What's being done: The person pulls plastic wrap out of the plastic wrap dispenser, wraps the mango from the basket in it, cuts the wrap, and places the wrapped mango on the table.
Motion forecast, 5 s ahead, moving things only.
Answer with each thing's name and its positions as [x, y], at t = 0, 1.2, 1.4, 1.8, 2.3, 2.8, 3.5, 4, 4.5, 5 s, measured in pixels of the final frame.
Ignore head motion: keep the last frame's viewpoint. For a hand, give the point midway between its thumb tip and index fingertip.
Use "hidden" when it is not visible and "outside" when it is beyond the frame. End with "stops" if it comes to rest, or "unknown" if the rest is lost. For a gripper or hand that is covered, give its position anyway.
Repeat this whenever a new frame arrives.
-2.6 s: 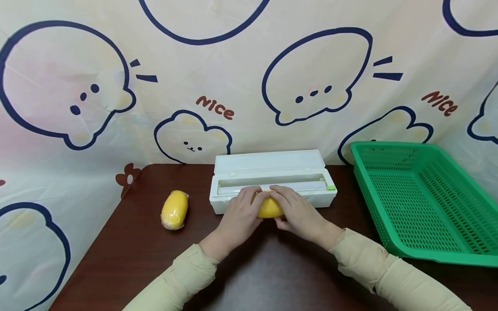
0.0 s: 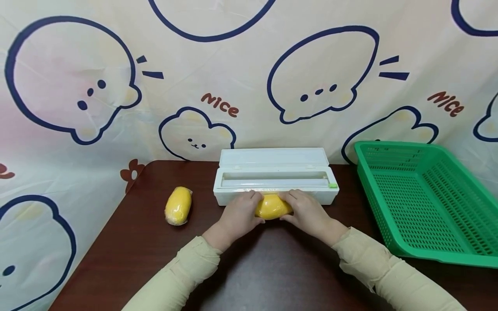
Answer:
yellow mango: [272, 206] [273, 210] [273, 210] [273, 213] [272, 213] [275, 210] [269, 202] stops
left hand: [258, 211] [259, 213] [259, 213] [260, 213] [264, 214] [264, 210] [262, 200] [260, 201] stops
right hand: [274, 207] [274, 210] [274, 211] [277, 211] [278, 213] [276, 209] [268, 206] [272, 198] stops

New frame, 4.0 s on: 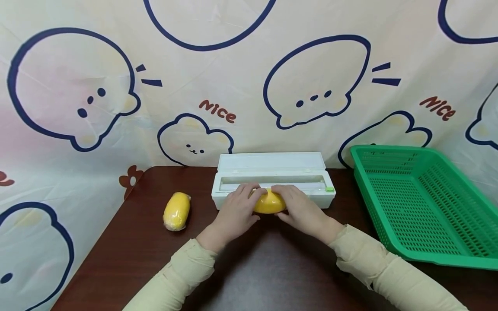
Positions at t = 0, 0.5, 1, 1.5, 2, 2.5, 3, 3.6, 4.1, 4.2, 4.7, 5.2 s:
yellow mango: [268, 201] [267, 200] [268, 203] [268, 206] [268, 207] [268, 209] [269, 212] [268, 214] [269, 213] [268, 213] [269, 214] [268, 218]
left hand: [257, 205] [253, 202] [254, 206] [253, 209] [253, 211] [255, 212] [256, 213] [255, 214] [256, 212] [256, 212] [255, 213] [255, 219]
right hand: [269, 201] [271, 201] [272, 203] [271, 206] [272, 208] [273, 209] [274, 212] [275, 213] [275, 213] [274, 212] [274, 214] [275, 218]

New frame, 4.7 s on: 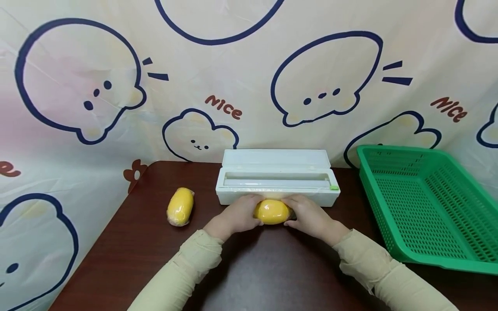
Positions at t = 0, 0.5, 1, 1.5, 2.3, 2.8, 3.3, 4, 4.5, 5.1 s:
yellow mango: [272, 212] [272, 216] [273, 218] [273, 214] [272, 205] [274, 200] stops
left hand: [259, 211] [258, 217] [261, 217] [260, 215] [262, 207] [261, 201] [260, 198] [255, 195] stops
right hand: [278, 212] [279, 216] [280, 218] [280, 214] [278, 206] [277, 201] stops

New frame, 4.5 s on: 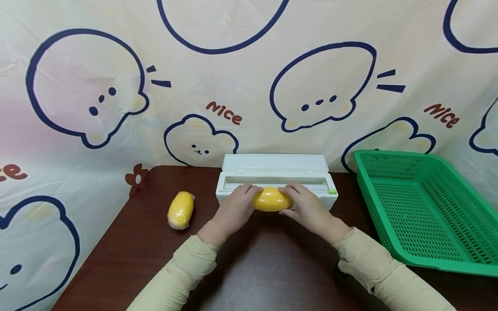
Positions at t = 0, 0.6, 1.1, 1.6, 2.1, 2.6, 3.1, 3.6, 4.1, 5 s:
yellow mango: [272, 200] [271, 201] [270, 203] [270, 206] [269, 208] [271, 210] [271, 211] stops
left hand: [254, 198] [254, 202] [254, 204] [254, 207] [254, 208] [254, 209] [254, 212] [255, 213] [259, 212] [260, 212]
right hand: [274, 202] [274, 203] [274, 204] [274, 206] [273, 208] [275, 212] [275, 215] [274, 214] [275, 214] [280, 213]

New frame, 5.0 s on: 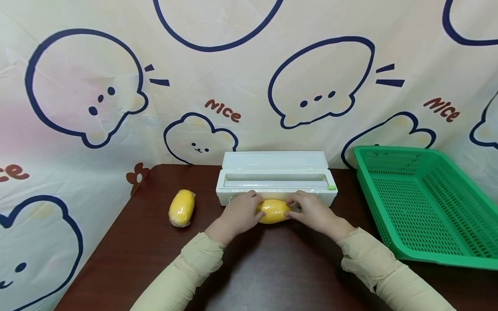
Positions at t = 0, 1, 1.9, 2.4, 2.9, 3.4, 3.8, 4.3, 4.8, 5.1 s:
left hand: [259, 209] [258, 214] [259, 212] [258, 214] [262, 210] [266, 183] [302, 164] [330, 186] [327, 189] [326, 189]
right hand: [280, 210] [279, 210] [279, 211] [279, 211] [282, 209] [310, 180] [320, 179] [320, 183] stops

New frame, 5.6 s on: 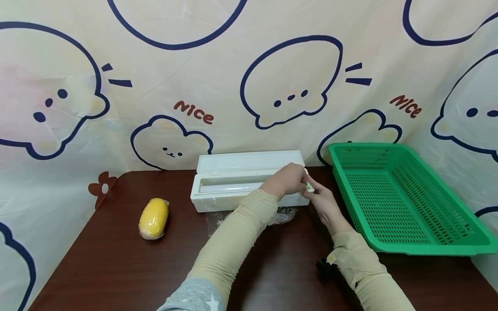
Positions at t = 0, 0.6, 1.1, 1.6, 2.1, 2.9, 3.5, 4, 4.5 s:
small green slide cutter: [309, 187] [309, 186] [308, 185] [308, 186] [307, 185] [296, 187] [287, 187] [271, 188] [264, 189]
left hand: [298, 189] [298, 190] [297, 189] [297, 190] [296, 189] [288, 187] [281, 188] [264, 191] [258, 190]

